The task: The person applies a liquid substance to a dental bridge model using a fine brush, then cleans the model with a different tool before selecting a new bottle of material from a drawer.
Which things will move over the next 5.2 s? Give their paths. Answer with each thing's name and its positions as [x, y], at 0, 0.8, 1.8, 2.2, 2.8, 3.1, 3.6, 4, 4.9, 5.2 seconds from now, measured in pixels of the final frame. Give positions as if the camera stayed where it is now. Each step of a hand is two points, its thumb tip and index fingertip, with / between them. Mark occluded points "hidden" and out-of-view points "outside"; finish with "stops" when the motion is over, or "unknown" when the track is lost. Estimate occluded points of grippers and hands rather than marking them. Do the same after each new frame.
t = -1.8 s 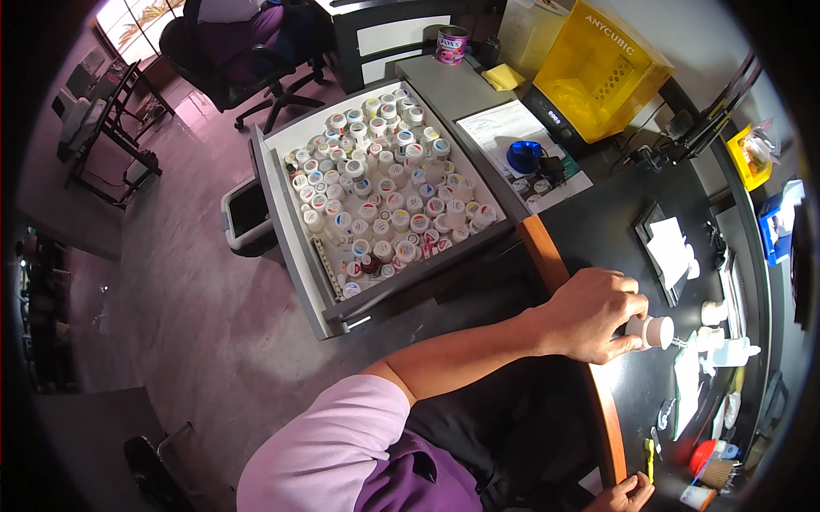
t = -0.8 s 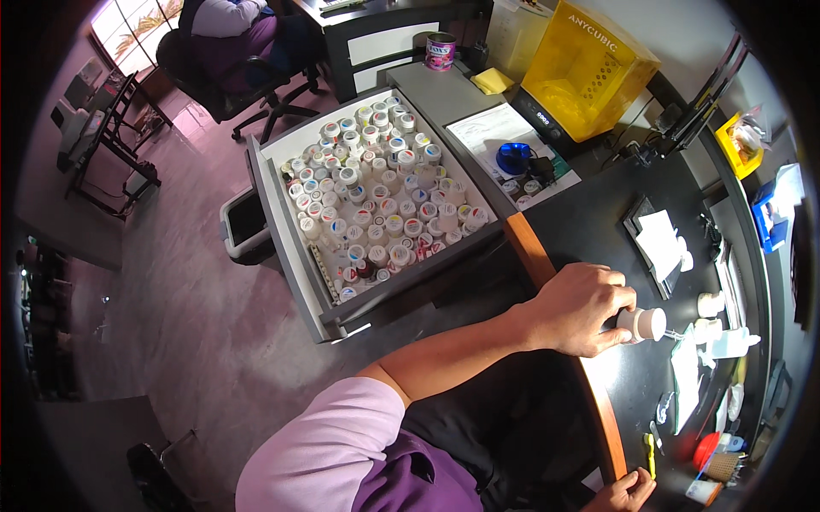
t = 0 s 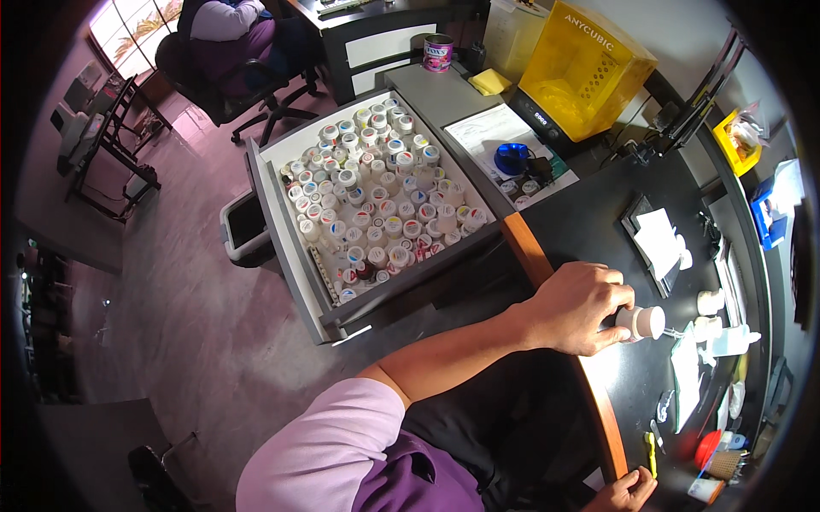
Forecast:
gray drawer full of jars: [370, 206] [370, 206] [370, 206] [370, 206] [372, 202] [378, 200] [387, 181] [406, 160] hidden hidden
left hand: [620, 336]/[621, 311] [623, 338]/[622, 310] [606, 336]/[607, 326] [345, 290]/[325, 266] [324, 290]/[286, 270] [336, 279]/[300, 261] [368, 244]/[339, 231] [398, 240]/[387, 232] [428, 198]/[435, 195] [472, 219]/[477, 199]
right hand: [641, 467]/[642, 464] [642, 467]/[642, 464] [643, 466]/[643, 463] [644, 465]/[641, 465] [643, 466]/[641, 465] [638, 472]/[639, 469] [629, 471]/[634, 468] [626, 471]/[632, 468] [629, 469]/[632, 468] [666, 464]/[666, 462]

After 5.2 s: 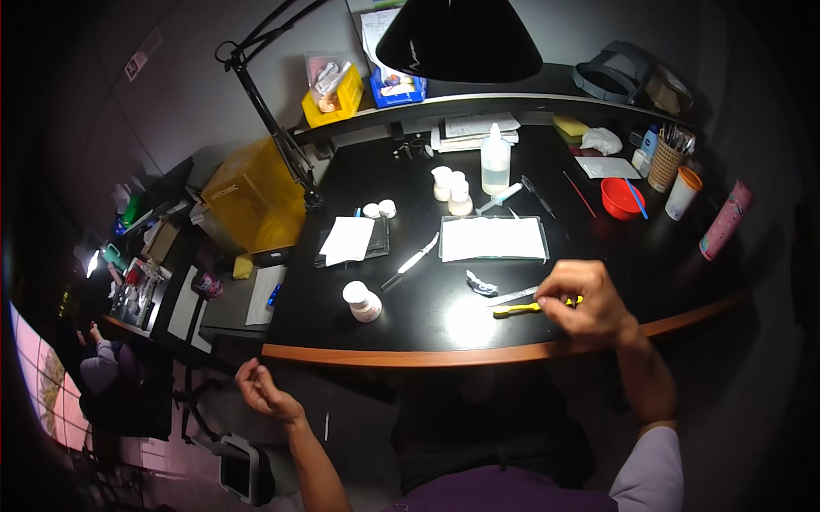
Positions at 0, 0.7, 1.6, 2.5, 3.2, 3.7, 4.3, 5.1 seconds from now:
white-capped powder jar: [363, 302] [379, 254] [417, 200] stops
light blue dental model: [480, 284] [480, 284] [480, 284] [481, 274] [475, 247] [476, 247] [481, 250] [495, 254]
metal scalpel: [515, 296] [515, 296] [515, 296] [513, 304] [525, 243] [543, 256] [542, 263] [549, 274]
left hand: [264, 367]/[258, 356] [384, 261]/[368, 229] [426, 213]/[427, 203] [473, 285]/[472, 272] [473, 257]/[474, 235] [482, 259]/[484, 230] [487, 271]/[489, 235] [492, 283]/[497, 238]
right hand: [544, 298]/[543, 296] [514, 248]/[513, 245] [529, 238]/[529, 237] [534, 300]/[536, 294] [519, 260]/[523, 250] [536, 239]/[522, 249] [514, 260]/[515, 257] [523, 267]/[519, 260]

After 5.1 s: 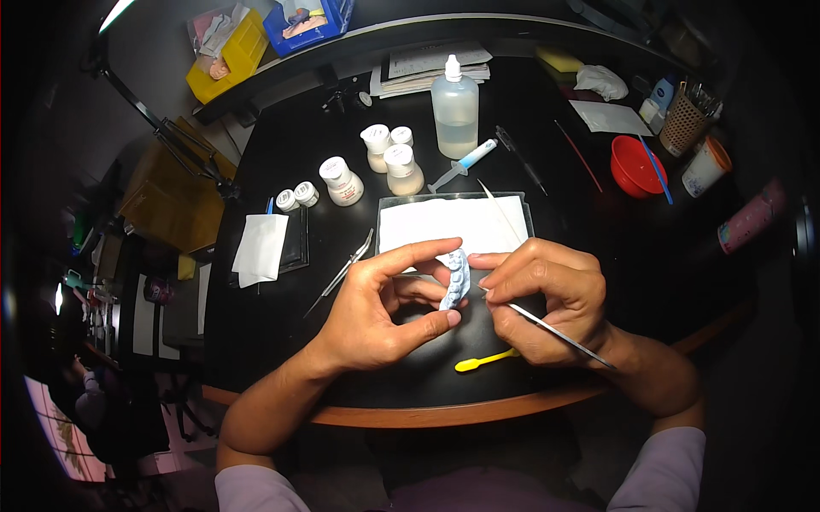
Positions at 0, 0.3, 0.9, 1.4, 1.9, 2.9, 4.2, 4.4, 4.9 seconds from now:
light blue dental model: [455, 279] [455, 283] [457, 287] [455, 287] [455, 288] [456, 288] [453, 297] [454, 297] [454, 290]
left hand: [451, 321]/[459, 245] [450, 325]/[462, 252] [451, 326]/[463, 253] [451, 327]/[463, 252] [454, 326]/[464, 253] [451, 328]/[463, 254] [464, 334]/[468, 261] [465, 332]/[466, 260] [461, 330]/[465, 255]
right hand: [500, 301]/[494, 298] [495, 304]/[493, 300] [495, 307]/[492, 300] [495, 307]/[492, 300] [497, 310]/[494, 303] [494, 310]/[493, 303] [487, 318]/[486, 311] stops

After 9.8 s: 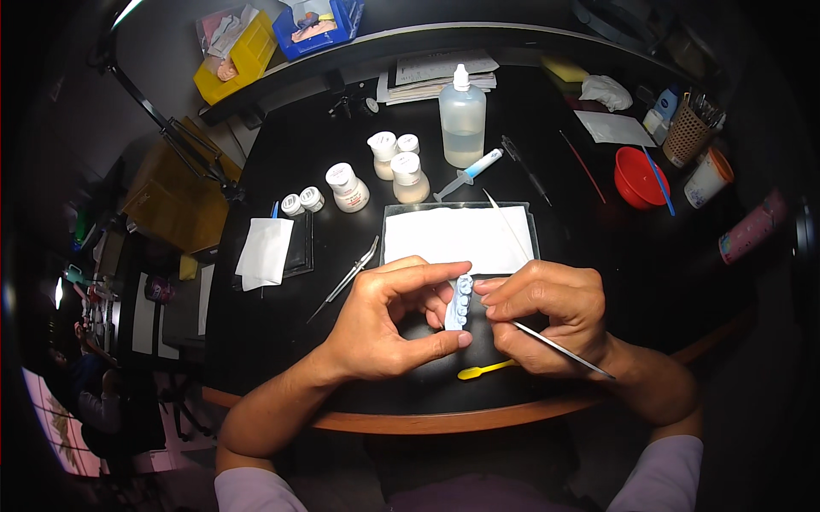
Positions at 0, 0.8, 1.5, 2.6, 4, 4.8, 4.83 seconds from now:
light blue dental model: [459, 302] [462, 301] [460, 304] [457, 303] [431, 303] [426, 353] [428, 351]
metal scalpel: [546, 340] [544, 340] [539, 338] [542, 341] [555, 320] [600, 266] [603, 272]
left hand: [461, 346]/[471, 268] [460, 343]/[468, 268] [467, 343]/[473, 273] [464, 344]/[471, 270] [430, 337]/[447, 284] [408, 347]/[444, 314] [407, 344]/[441, 311]
right hand: [498, 320]/[496, 315] [501, 319]/[501, 316] [496, 319]/[499, 315] [497, 323]/[499, 318] [514, 305]/[510, 300] [565, 243]/[571, 232] [568, 248]/[574, 238]

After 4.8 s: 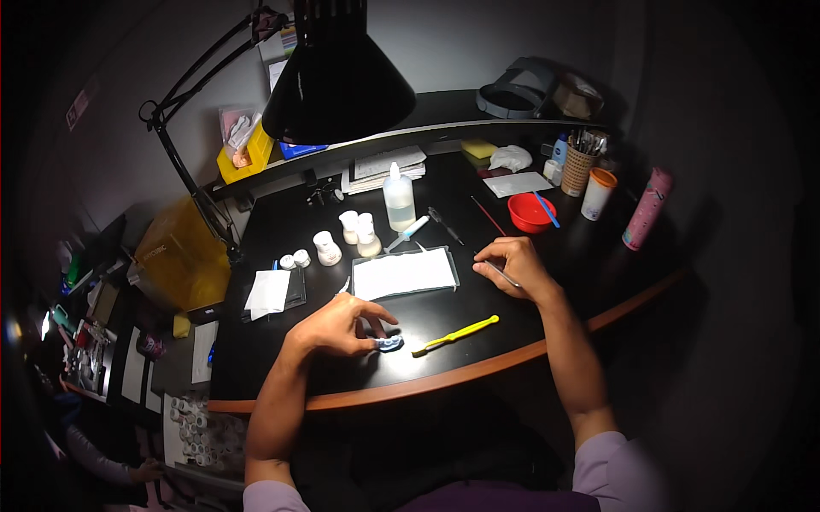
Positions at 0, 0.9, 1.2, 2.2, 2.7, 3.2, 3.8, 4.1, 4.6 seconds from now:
metal scalpel: [502, 274] [514, 310] stops
thin red brush: [488, 215] [488, 215] [488, 215] [488, 215] [476, 211] [423, 266] [422, 278] stops
left hand: [374, 345]/[395, 321] [321, 370]/[317, 352] [320, 371]/[315, 356] [372, 448]/[368, 448] [363, 451]/[360, 450] [354, 458]/[350, 458] [378, 473]/[364, 464] [385, 477]/[374, 463] [371, 476]/[361, 468]
right hand: [476, 267]/[480, 260] [518, 283]/[509, 278] [521, 289]/[507, 284] [495, 222]/[494, 218] [486, 220]/[489, 215] [437, 274]/[444, 269] [476, 450]/[470, 436] [461, 446]/[467, 434] [452, 439]/[458, 426]

